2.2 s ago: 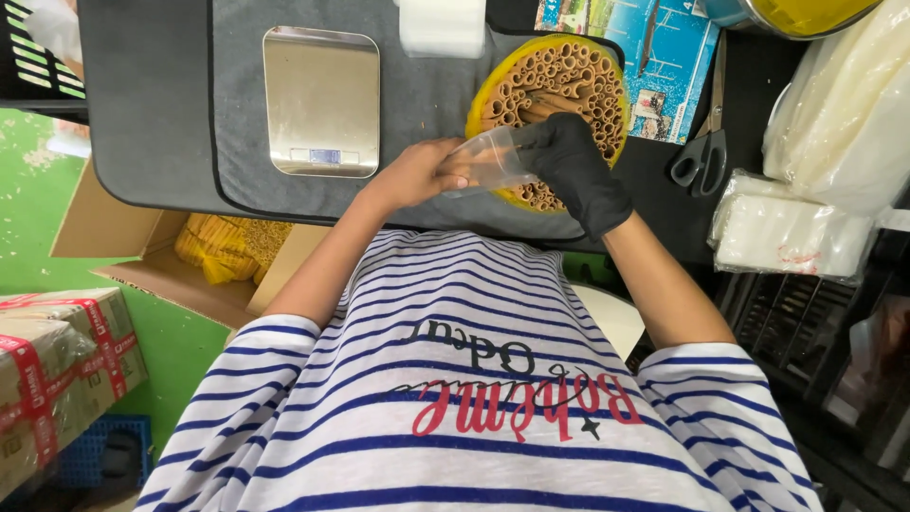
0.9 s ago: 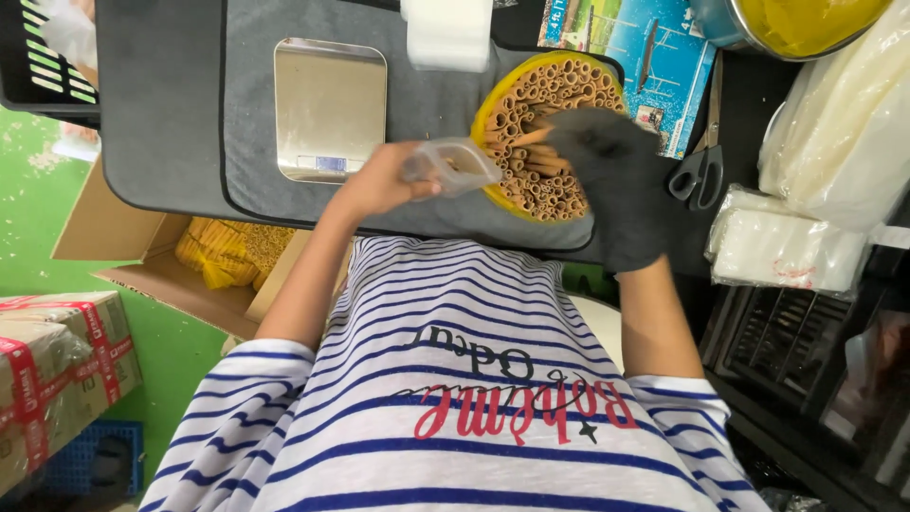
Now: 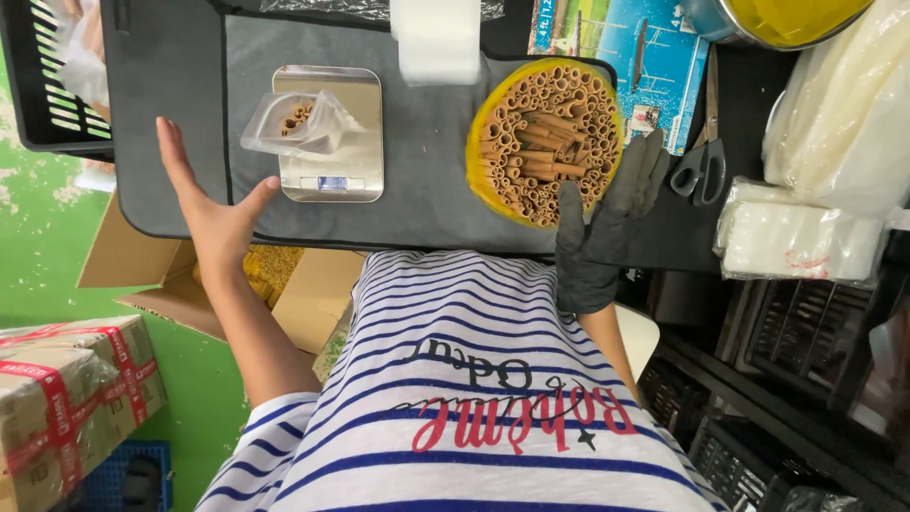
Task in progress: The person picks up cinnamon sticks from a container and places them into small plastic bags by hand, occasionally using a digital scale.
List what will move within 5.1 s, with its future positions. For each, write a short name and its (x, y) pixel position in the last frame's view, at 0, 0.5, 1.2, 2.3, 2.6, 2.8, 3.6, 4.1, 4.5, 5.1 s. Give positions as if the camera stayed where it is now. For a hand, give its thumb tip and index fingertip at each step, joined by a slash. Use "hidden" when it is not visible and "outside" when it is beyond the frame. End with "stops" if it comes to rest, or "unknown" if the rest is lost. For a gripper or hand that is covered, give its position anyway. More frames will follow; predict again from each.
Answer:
clear plastic pouch: (299, 124) (299, 124) (454, 191) (310, 134) (313, 132) (313, 132) (344, 140) (450, 194) (457, 189) (480, 195)
thin cinnamon stick: hidden hidden hidden hidden hidden hidden (530, 177) (473, 193) hidden hidden
left hand: (275, 172)/(161, 120) (312, 159)/(202, 87) (464, 212)/(470, 172) (339, 155)/(298, 101) (334, 207)/(262, 129) (295, 218)/(223, 157) (383, 161)/(357, 118) (454, 207)/(462, 166) (469, 216)/(471, 171) (469, 220)/(472, 186)
right hand: (570, 181)/(641, 148) (565, 188)/(624, 151) (479, 177)/(481, 143) (556, 177)/(562, 173) (530, 174)/(546, 165) (542, 166)/(554, 164) (542, 183)/(557, 175) (490, 216)/(484, 199) (477, 199)/(476, 190) (497, 176)/(501, 138)

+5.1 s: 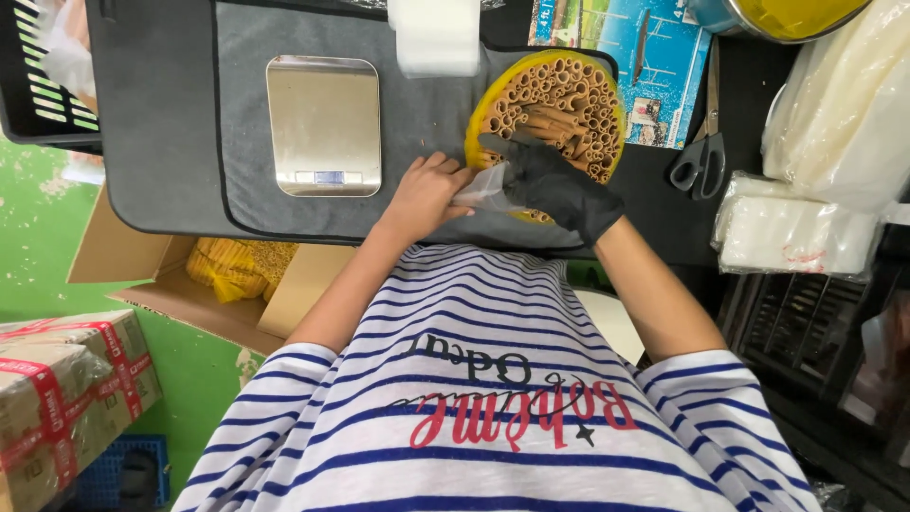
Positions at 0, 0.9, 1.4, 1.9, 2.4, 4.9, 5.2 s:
clear plastic pouch: (481, 189) (316, 122) (318, 129) (318, 129) (319, 122) hidden hidden
left hand: (468, 214)/(472, 179) (360, 138)/(320, 99) (321, 192)/(250, 159) (304, 178)/(243, 146) (354, 133)/(323, 101) unknown
right hand: (497, 170)/(502, 131) (636, 132)/(631, 115) (559, 151)/(557, 151) (545, 155)/(566, 140) (536, 150)/(549, 148) (561, 188)/(565, 164) (549, 187)/(550, 162)

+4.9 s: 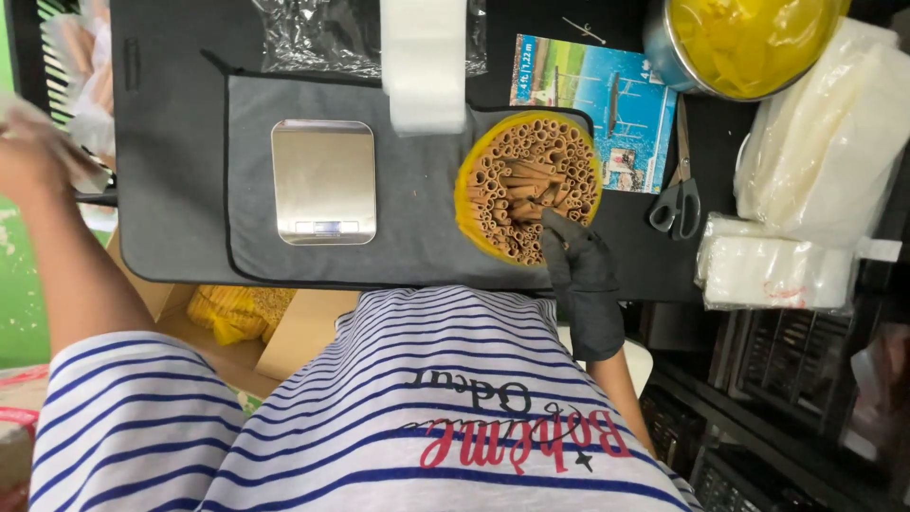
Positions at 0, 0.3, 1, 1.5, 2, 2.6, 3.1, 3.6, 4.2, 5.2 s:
clear plastic pouch: hidden hidden hidden (473, 180) (474, 204) (463, 176) (454, 172) (475, 182) (492, 196) (477, 203)
right hand: (546, 237)/(549, 215) (534, 238)/(534, 215) (533, 241)/(533, 219) (495, 228)/(498, 226) (483, 238)/(492, 258) (505, 211)/(529, 213) (498, 223)/(501, 221) (491, 228)/(497, 222) (507, 256)/(514, 246) (503, 271)/(515, 259)

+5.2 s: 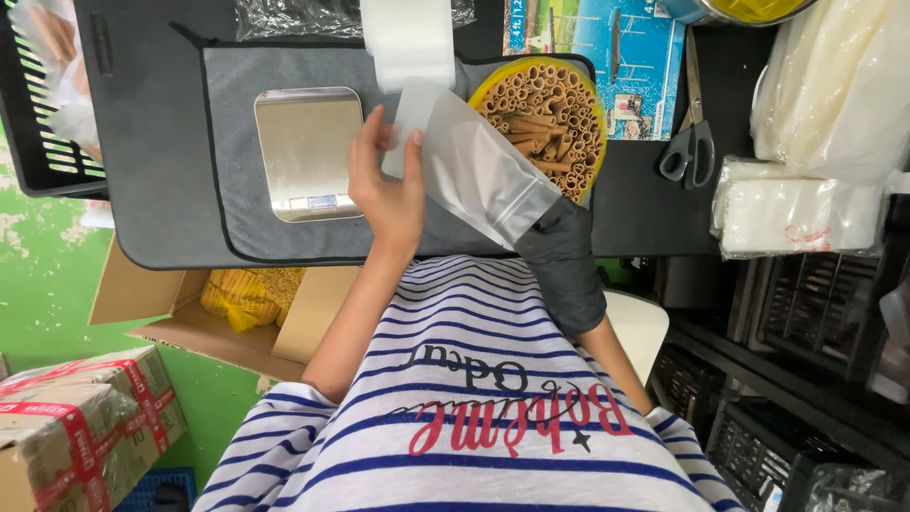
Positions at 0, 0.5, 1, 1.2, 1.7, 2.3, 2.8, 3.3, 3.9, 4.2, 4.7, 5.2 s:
clear plastic pouch: (469, 161) (471, 164) (479, 171) (468, 171) (471, 167) (494, 167) (477, 166) (433, 169) stops
bunch of cinnamon sticks: hidden hidden hidden hidden hidden hidden hidden hidden hidden hidden (521, 144) (541, 156)
left hand: (413, 133)/(394, 116) (412, 135)/(387, 110) (415, 138)/(409, 144) (402, 132)/(399, 145) (408, 135)/(407, 143) (416, 146)/(418, 138) (425, 176)/(412, 120) (461, 210)/(416, 130) (459, 204)/(407, 131) (460, 203)/(409, 129) (459, 206)/(411, 131) (453, 206)/(412, 130)
right hand: (504, 233)/(516, 220) (502, 236)/(515, 225) (504, 240)/(519, 230) (500, 241)/(515, 231) (507, 213)/(522, 205) (536, 205)/(546, 199) (508, 201)/(515, 185) (569, 148)/(573, 130) (526, 128)/(553, 110) (506, 124)/(521, 111) (522, 130)/(535, 122) (551, 173)/(564, 151)

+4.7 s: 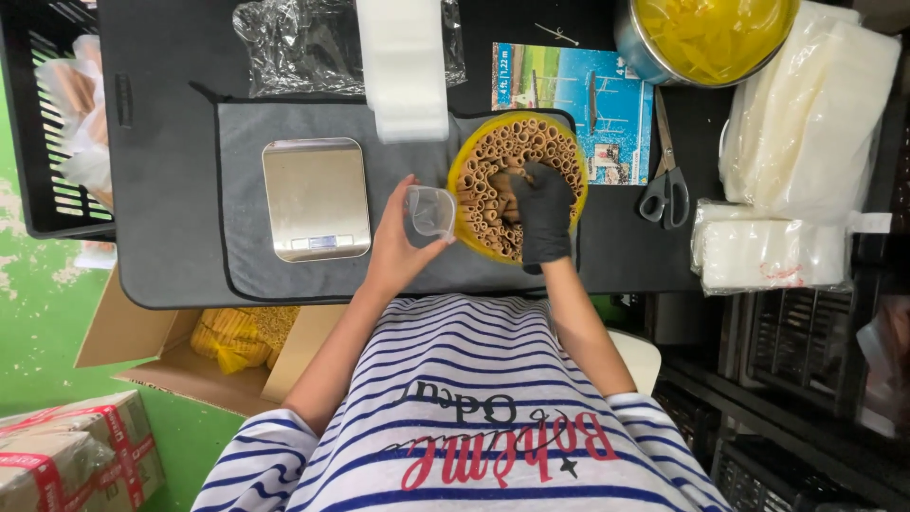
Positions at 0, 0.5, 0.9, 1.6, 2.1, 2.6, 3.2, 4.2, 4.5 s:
bunch of cinnamon sticks: (510, 186) (529, 197) (527, 210) (497, 212) hidden hidden hidden hidden hidden
left hand: (455, 243)/(410, 174) (448, 242)/(411, 174) (450, 241)/(414, 173) (458, 233)/(453, 171) (446, 237)/(440, 167) (443, 245)/(434, 177) (443, 247)/(437, 177) (453, 226)/(475, 193) (448, 246)/(465, 195)
right hand: (511, 174)/(523, 166) (538, 212)/(550, 192) (523, 215)/(538, 191) (526, 223)/(527, 208) (561, 188)/(566, 169) (552, 202)/(554, 188) (517, 178)/(527, 163) (474, 219)/(476, 213) (468, 232)/(469, 223)

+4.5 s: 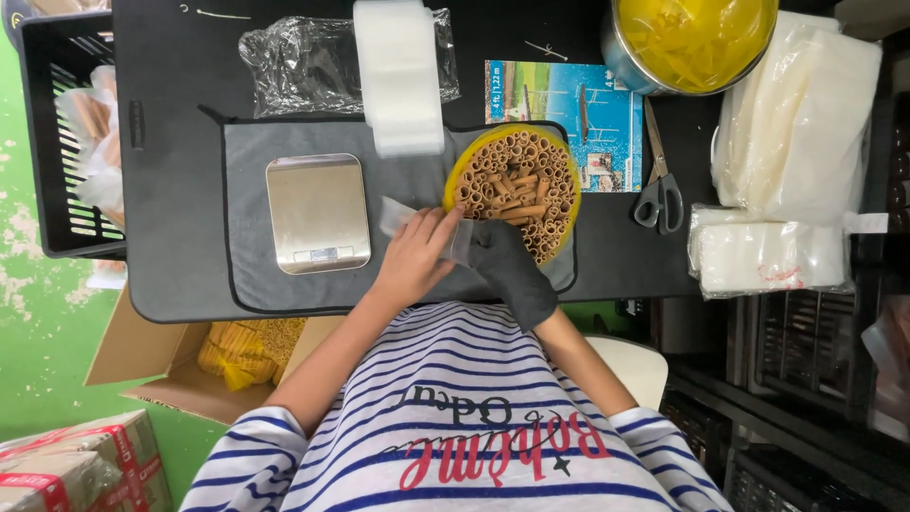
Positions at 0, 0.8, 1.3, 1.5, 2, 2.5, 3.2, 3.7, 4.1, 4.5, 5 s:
clear plastic pouch: (429, 230) (440, 232) (448, 235) (440, 232) (442, 233) (444, 235) (438, 231) (444, 241) (444, 243) (440, 241) (434, 240)
bunch of cinnamon sticks: hidden (512, 186) (492, 249) (473, 242) hidden hidden hidden hidden hidden hidden hidden
bunch of cinnamon sticks: hidden hidden hidden hidden hidden hidden (469, 246) (478, 241) (470, 238) (455, 238) (443, 237)
left hand: (445, 256)/(460, 206) (453, 258)/(433, 192) (461, 260)/(462, 202) (461, 264)/(462, 204) (448, 256)/(437, 201) (451, 258)/(441, 200) (454, 263)/(430, 202) (464, 274)/(457, 219) (427, 250)/(436, 230) (432, 241)/(442, 233) (415, 233)/(429, 231)
right hand: (464, 242)/(465, 233) (505, 194)/(513, 186) (488, 270)/(502, 238) (457, 251)/(465, 233) (498, 221)/(490, 197) (481, 221)/(491, 198) (481, 266)/(490, 242) (489, 226)/(491, 224) (497, 227)/(498, 223) (488, 224)/(490, 219) (470, 230)/(469, 219)

